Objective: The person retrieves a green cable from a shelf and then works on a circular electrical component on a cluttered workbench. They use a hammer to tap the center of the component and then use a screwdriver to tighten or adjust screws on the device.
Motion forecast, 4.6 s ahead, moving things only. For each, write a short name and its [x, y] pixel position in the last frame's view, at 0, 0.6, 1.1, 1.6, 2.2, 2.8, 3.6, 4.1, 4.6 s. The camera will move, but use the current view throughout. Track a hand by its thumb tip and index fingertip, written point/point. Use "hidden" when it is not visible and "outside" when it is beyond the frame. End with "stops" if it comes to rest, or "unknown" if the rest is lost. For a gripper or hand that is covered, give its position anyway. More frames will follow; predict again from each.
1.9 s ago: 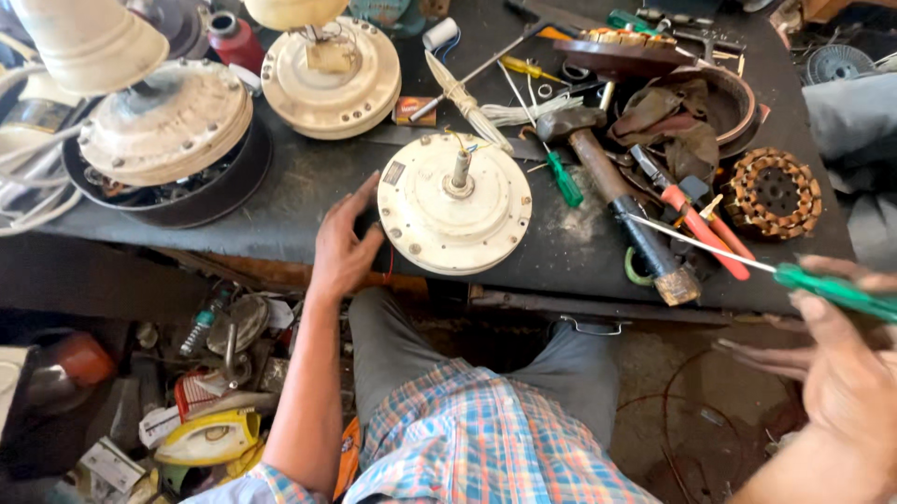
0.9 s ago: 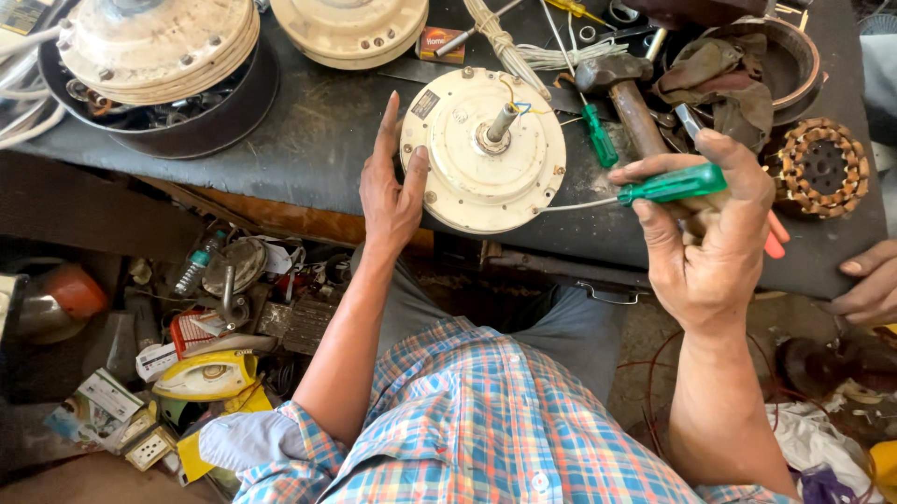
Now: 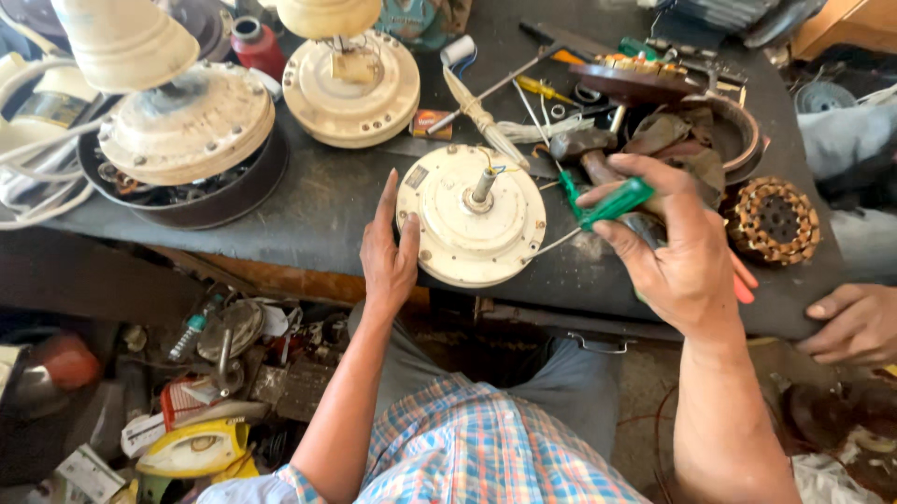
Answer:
cream round fan motor housing with shaft: [471, 216] [475, 211] [484, 205] [478, 202] [472, 191] [469, 185] [464, 211] [469, 203] [472, 203]
dark green-handled screwdriver: [586, 223] [606, 108] [571, 101] stops
tied bundle of cream string: [481, 118] [481, 118] [479, 97] [546, 63] stops
small metal screw: hidden hidden hidden hidden hidden hidden hidden [561, 188] [535, 230]
left hand: [414, 218]/[389, 175] [421, 222]/[386, 169] [431, 232]/[414, 176] [426, 233]/[408, 173] [420, 198]/[404, 146] [414, 185]/[397, 136] [410, 212]/[387, 167] [417, 205]/[392, 162] [419, 207]/[396, 166]
right hand: [593, 222]/[623, 159] [616, 121]/[616, 109] [505, 142]/[502, 102] [530, 111]/[524, 96] [504, 101]/[501, 92] [507, 107]/[505, 92] [582, 86]/[576, 80] [572, 180]/[567, 173] [544, 239]/[542, 225]

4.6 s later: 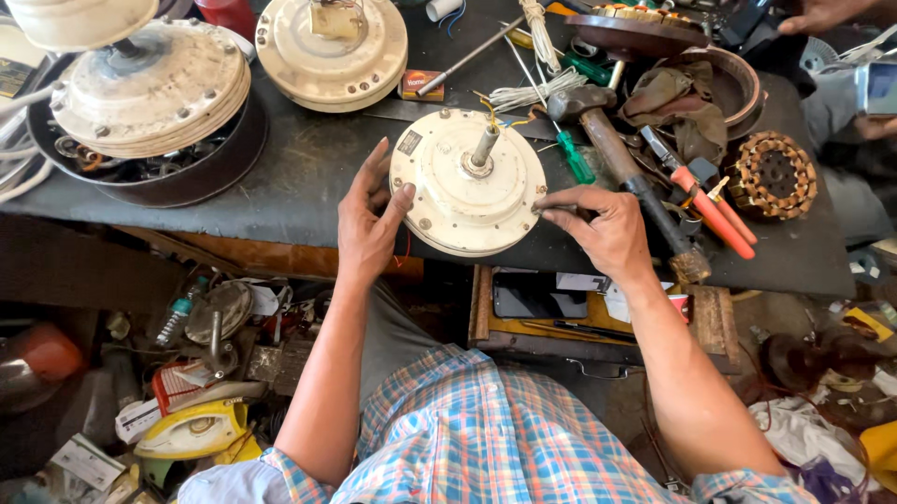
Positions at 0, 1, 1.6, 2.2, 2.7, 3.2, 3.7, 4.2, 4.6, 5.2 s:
long thin green-handled screwdriver: [562, 137] [562, 137] [562, 137] [562, 137] [562, 137] [562, 137] [562, 137] [562, 137] [563, 153] [736, 117]
small metal screw: [537, 209] [534, 211] [531, 210] [527, 215] [525, 216] [524, 213] [518, 219] stops
left hand: [411, 188]/[383, 142] [410, 190]/[380, 144] [482, 266]/[491, 183] [473, 253]/[494, 197] [474, 253]/[493, 194] [475, 253]/[492, 193] [471, 251]/[491, 198] [471, 254]/[488, 201] [468, 256]/[487, 204] [467, 258]/[489, 209]
right hand: [546, 219]/[544, 204] [541, 218]/[536, 205] [534, 216]/[531, 206] [527, 216]/[525, 202] [525, 217]/[526, 201] [526, 215]/[525, 200] [587, 157]/[568, 151] [593, 176]/[587, 165] [575, 189]/[581, 157] [749, 155]/[748, 125]

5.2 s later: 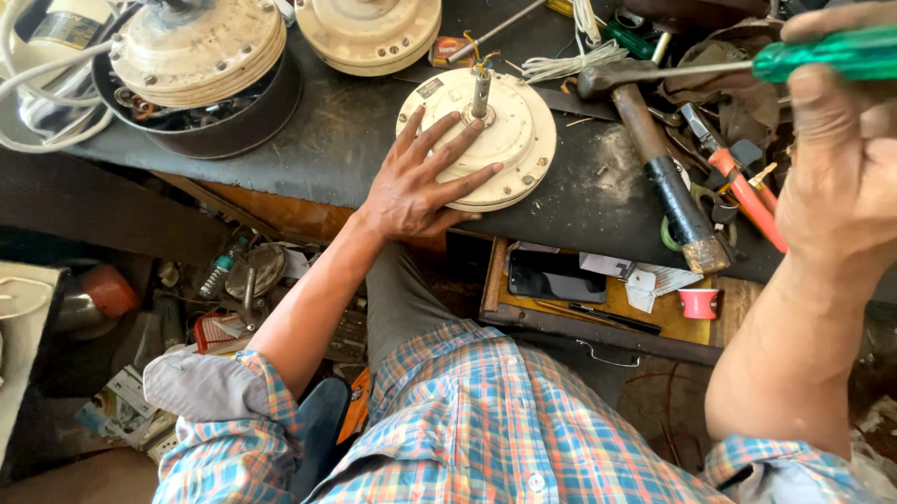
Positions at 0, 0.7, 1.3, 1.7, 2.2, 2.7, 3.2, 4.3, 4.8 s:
cream round fan motor housing with shaft: [476, 139] [475, 137] [482, 129] [478, 132] [474, 134] [476, 140] [475, 140] [478, 139] [484, 117]
dark green-handled screwdriver: [611, 29] [611, 29] [611, 29] [603, 30] [595, 31] [643, 89] [593, 129] [552, 99] [611, 50]
long thin green-handled screwdriver: [764, 64] [699, 62] [582, 118] stops
left hand: [477, 217]/[501, 168] [475, 218]/[500, 168] [472, 208]/[504, 161] [468, 208]/[500, 162] [473, 213]/[498, 165] [470, 219]/[501, 174] [471, 221]/[500, 175] [470, 220]/[501, 175] [466, 201]/[505, 153]
right hand: [769, 104]/[775, 73] [730, 87]/[785, 68] [617, 95]/[621, 72] [619, 43]/[629, 45] [601, 29]/[596, 11] [686, 68]/[736, 1] [628, 123]/[650, 77] [552, 92]/[567, 14] [575, 75]/outside

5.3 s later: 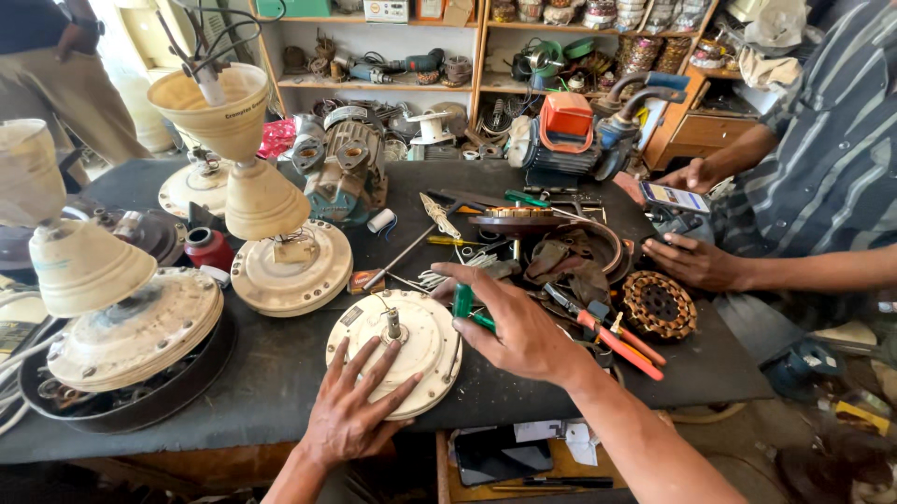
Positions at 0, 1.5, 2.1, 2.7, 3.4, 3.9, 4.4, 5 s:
cream round fan motor housing with shaft: [394, 354] [390, 373] stops
dark green-handled screwdriver: [461, 316] [458, 349] [448, 361] [456, 355] [453, 363] [457, 363] [454, 362] [461, 356]
left hand: [408, 422]/[419, 375] [402, 451]/[419, 402] stops
right hand: [448, 330]/[436, 270] [451, 356]/[454, 294] [444, 370]/[446, 315] [449, 361]/[459, 303] [451, 371]/[446, 322] [452, 368]/[458, 318] [448, 365]/[460, 317] [465, 359]/[467, 311]

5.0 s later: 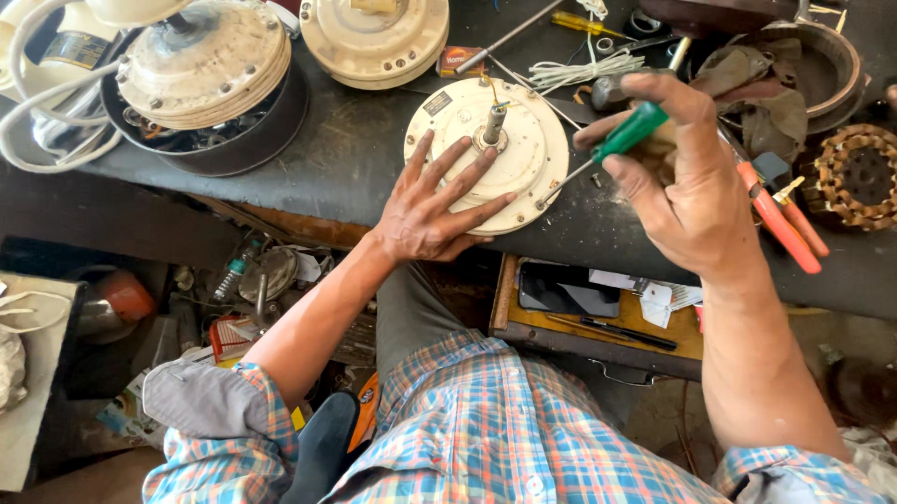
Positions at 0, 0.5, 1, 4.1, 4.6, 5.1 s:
cream round fan motor housing with shaft: [486, 155] [494, 125] [483, 113] stops
dark green-handled screwdriver: [600, 154] [786, 87] [711, 124] stops
left hand: [483, 238]/[513, 198] [495, 212]/[519, 160] [481, 196]/[510, 122] unknown
right hand: [600, 160]/[636, 84] [804, 98]/[881, 80] [872, 134]/outside outside outside outside

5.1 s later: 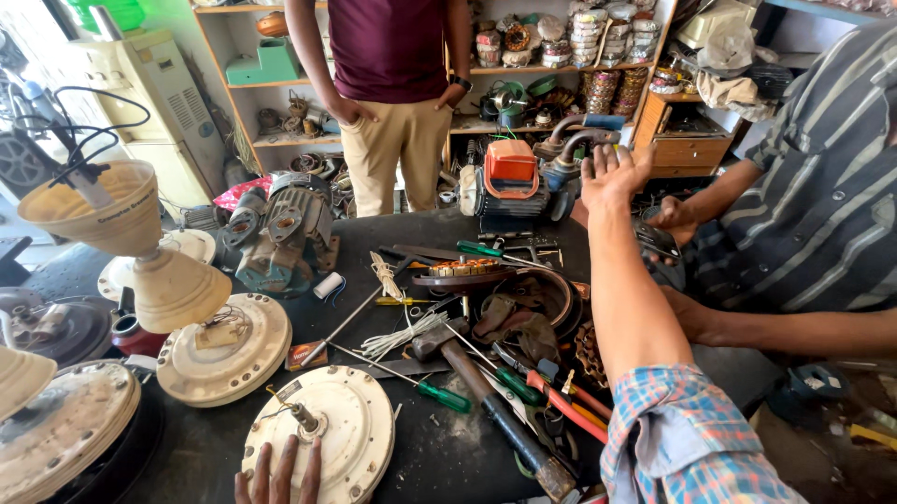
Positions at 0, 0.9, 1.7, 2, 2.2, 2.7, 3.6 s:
left hand: [325, 470]/[315, 444] [319, 478]/[310, 450] outside/[317, 474] outside/[315, 490] outside/[311, 487] outside/[289, 478] outside/[289, 484]
right hand: [654, 148]/[621, 140] [568, 191]/[606, 142] [568, 204]/[594, 154] [530, 330]/[527, 297] [545, 358]/[542, 329] [515, 266]/[511, 255] [584, 112]/[560, 118]

